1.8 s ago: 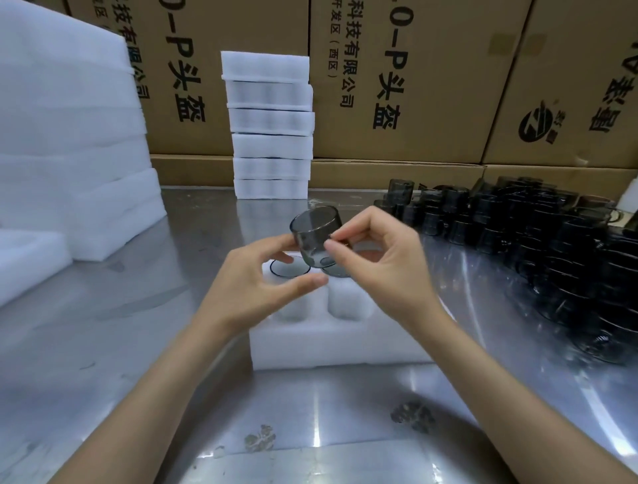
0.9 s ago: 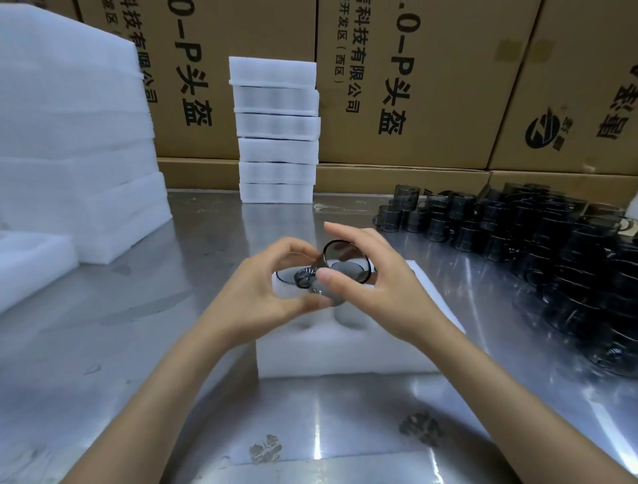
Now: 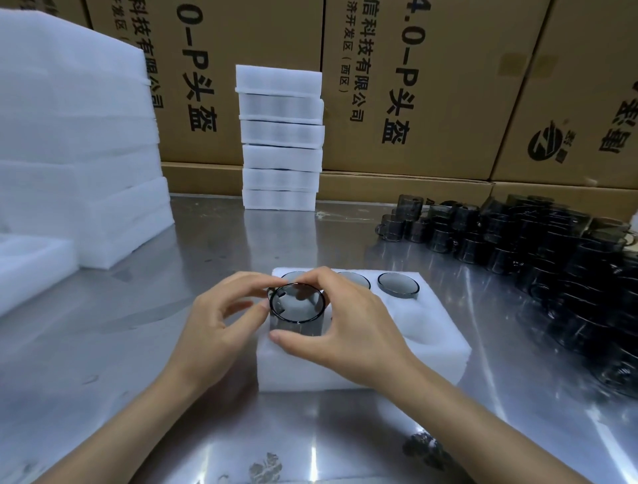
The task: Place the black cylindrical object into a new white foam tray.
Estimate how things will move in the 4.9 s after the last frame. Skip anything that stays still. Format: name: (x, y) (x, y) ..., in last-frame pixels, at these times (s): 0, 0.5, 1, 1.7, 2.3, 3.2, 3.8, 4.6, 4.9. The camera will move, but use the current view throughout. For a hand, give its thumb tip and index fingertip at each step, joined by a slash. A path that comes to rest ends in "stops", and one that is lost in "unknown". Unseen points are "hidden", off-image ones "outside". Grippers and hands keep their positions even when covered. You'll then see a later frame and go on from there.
smoky black glass cup: (297, 308) (297, 315) (289, 328) (298, 310) stops
smoky black glass cup: (409, 208) (409, 208) (409, 208) (409, 208) (401, 205) (373, 213) (356, 289) (353, 301) (351, 310)
left hand: (267, 301)/(289, 283) (257, 310)/(285, 275) (264, 332)/(286, 327) (312, 347)/(314, 291) (231, 241)/(252, 244) (246, 242)/(271, 248) (277, 248)/(295, 250) (323, 303)/(340, 289) (332, 330)/(345, 319)
right hand: (269, 334)/(291, 290) (260, 346)/(289, 269) (276, 353)/(281, 290) (416, 245)/(409, 233) (392, 217)/(395, 205) (372, 232)/(387, 219) (344, 307)/(366, 310) (374, 288)/(358, 255) (367, 317)/(350, 293)

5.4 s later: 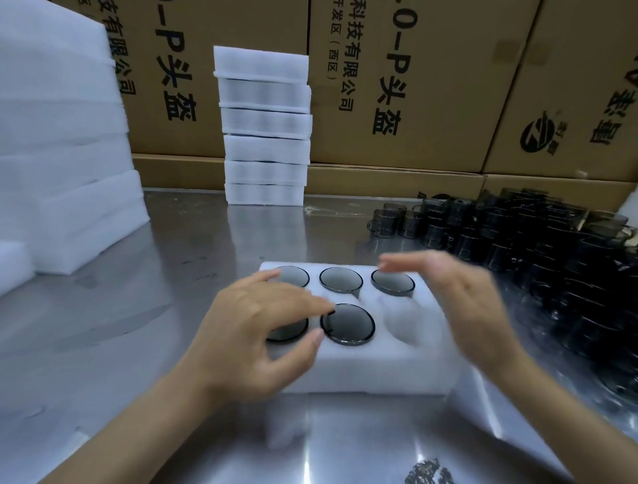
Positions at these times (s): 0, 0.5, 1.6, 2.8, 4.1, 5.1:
smoky black glass cup: (287, 330) (287, 330) (287, 330) (287, 330) (287, 330) (278, 293)
smoky black glass cup: (348, 324) (348, 324) (348, 324) (348, 324) (348, 324) (335, 285)
smoky black glass cup: hidden (410, 225) (402, 247) (422, 305) (403, 326) (387, 279)
white foam tray: (354, 331) (354, 331) (354, 331) (354, 331) (354, 331) (335, 295)
left hand: (315, 326)/(331, 311) (279, 280)/(299, 264) (273, 284)/(295, 264) (273, 287)/(291, 263) (393, 391)/(399, 333) (319, 330)/(281, 256)
right hand: (426, 255)/(381, 259) (409, 254)/(411, 236) (400, 248)/(405, 243) (391, 307)/(391, 275) (421, 342)/(389, 297) (383, 309)/(393, 274)

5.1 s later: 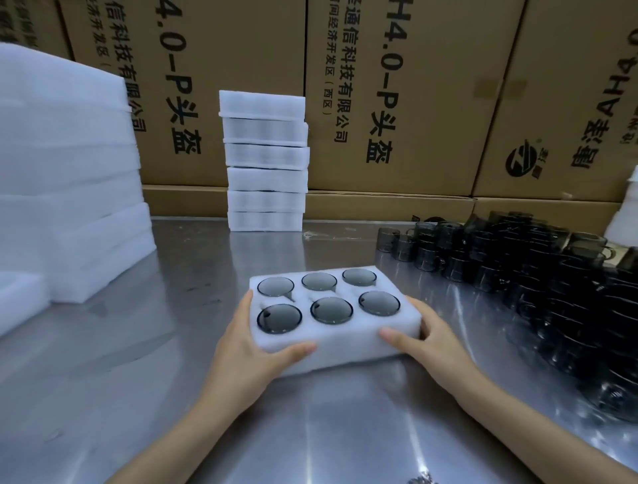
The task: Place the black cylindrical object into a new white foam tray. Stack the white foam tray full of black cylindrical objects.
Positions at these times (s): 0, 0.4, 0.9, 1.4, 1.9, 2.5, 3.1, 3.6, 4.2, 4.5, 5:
smoky black glass cup: (279, 318) (289, 266) (314, 233) (321, 223) (323, 218) (321, 214) (315, 210) stops
smoky black glass cup: (331, 310) (322, 255) (335, 227) (345, 220) (347, 217) (341, 213) stops
smoky black glass cup: (379, 303) (349, 246) (354, 222) (369, 219) (370, 216) (360, 212) stops
white foam tray: (332, 319) (313, 265) (327, 237) (345, 231) (349, 226) (340, 221) stops
left hand: (317, 353)/(282, 284) (311, 276)/(279, 258) (321, 248)/(303, 240) (316, 247)/(308, 237) (316, 247)/(315, 242) (317, 244)/(318, 240) (319, 243)/(320, 238) (320, 241)/(320, 239) (313, 241)/(316, 240) (316, 250)/(323, 252) (326, 329)/(340, 326)
right hand: (378, 332)/(386, 298) (356, 260)/(365, 252) (342, 228)/(346, 243) (350, 223)/(359, 235) (351, 218)/(357, 231) (337, 221)/(335, 233) (314, 234)/(315, 226) (363, 224)/(376, 222) (343, 232)/(354, 231) (331, 251)/(340, 249) (320, 311)/(319, 299)

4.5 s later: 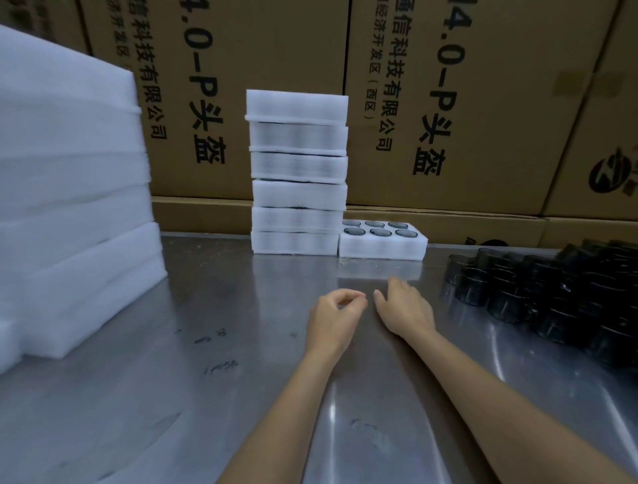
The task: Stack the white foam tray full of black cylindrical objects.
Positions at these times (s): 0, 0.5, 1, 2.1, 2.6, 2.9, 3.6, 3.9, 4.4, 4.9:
white foam tray: (8, 344) (8, 344) (8, 344) (338, 344) (387, 381) (394, 402) (441, 443) (441, 443) (444, 443) (478, 472)
smoky black glass cup: hidden hidden hidden hidden hidden (620, 281) (598, 274) (611, 282) (448, 321) (378, 362)
left hand: (367, 296)/(375, 297) (396, 445)/(422, 446) (33, 412)/(1, 348) outside/(490, 388) (272, 355)/(283, 343) (316, 391)/(302, 354) (327, 399)/(334, 354) (331, 399)/(333, 356) (326, 430)/(335, 342) (366, 464)/(339, 334)
right hand: (378, 287)/(388, 284) (374, 390)/(370, 367) (367, 429)/(364, 399) (475, 358)/(450, 338) (489, 346)/(474, 374) (548, 349)/(539, 335) (571, 303)/(601, 293) (612, 283)/(626, 291) (434, 315)/(460, 332) (348, 349)/(388, 339)

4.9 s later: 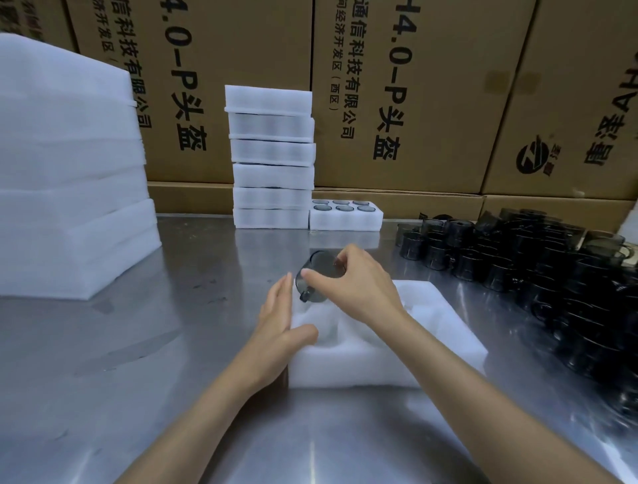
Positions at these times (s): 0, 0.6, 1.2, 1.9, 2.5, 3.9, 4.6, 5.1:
smoky black glass cup: (321, 274) (317, 283) (322, 292) stops
smoky black glass cup: (458, 234) (458, 234) (458, 234) (458, 234) (456, 231) (369, 277) (369, 286) (373, 287)
left hand: (312, 330)/(298, 265) (319, 328)/(324, 281) (311, 307)/(302, 250) (309, 321)/(308, 274) (304, 324)/(315, 278) (305, 327)/(314, 280) (306, 326)/(318, 279) (348, 304)/(367, 259)
right hand: (303, 270)/(333, 268) (293, 273)/(317, 260) (337, 263)/(325, 243) (345, 270)/(337, 261) (449, 236)/(460, 215) (369, 286)/(378, 290) (367, 291)/(373, 296) (392, 280)/(366, 254)

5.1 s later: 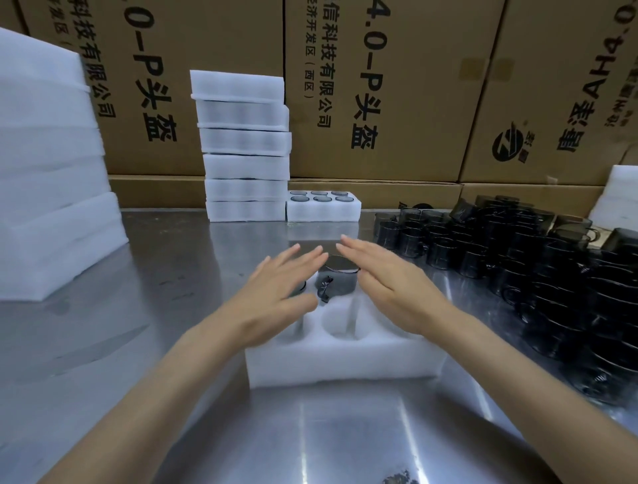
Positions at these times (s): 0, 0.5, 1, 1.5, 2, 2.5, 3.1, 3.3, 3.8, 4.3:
smoky black glass cup: (442, 253) (442, 253) (442, 253) (437, 255) (433, 282) (430, 249) (385, 273) (386, 275) (386, 278) (385, 283)
left hand: (312, 295)/(334, 248) (307, 309)/(332, 269) (281, 298)/(276, 258) (281, 296)/(281, 258) (281, 296)/(279, 259) (281, 298)/(282, 258) (283, 298)/(285, 257) (287, 294)/(283, 253) (364, 285)/(375, 245) (371, 304)/(377, 274)
right hand: (360, 269)/(335, 243) (348, 291)/(323, 272) (434, 263)/(441, 245) (428, 260)/(442, 250) (423, 274)/(440, 285) (427, 244)/(444, 223) (376, 275)/(381, 241) (377, 276)/(379, 246) (416, 263)/(395, 238) (395, 279)/(381, 262)

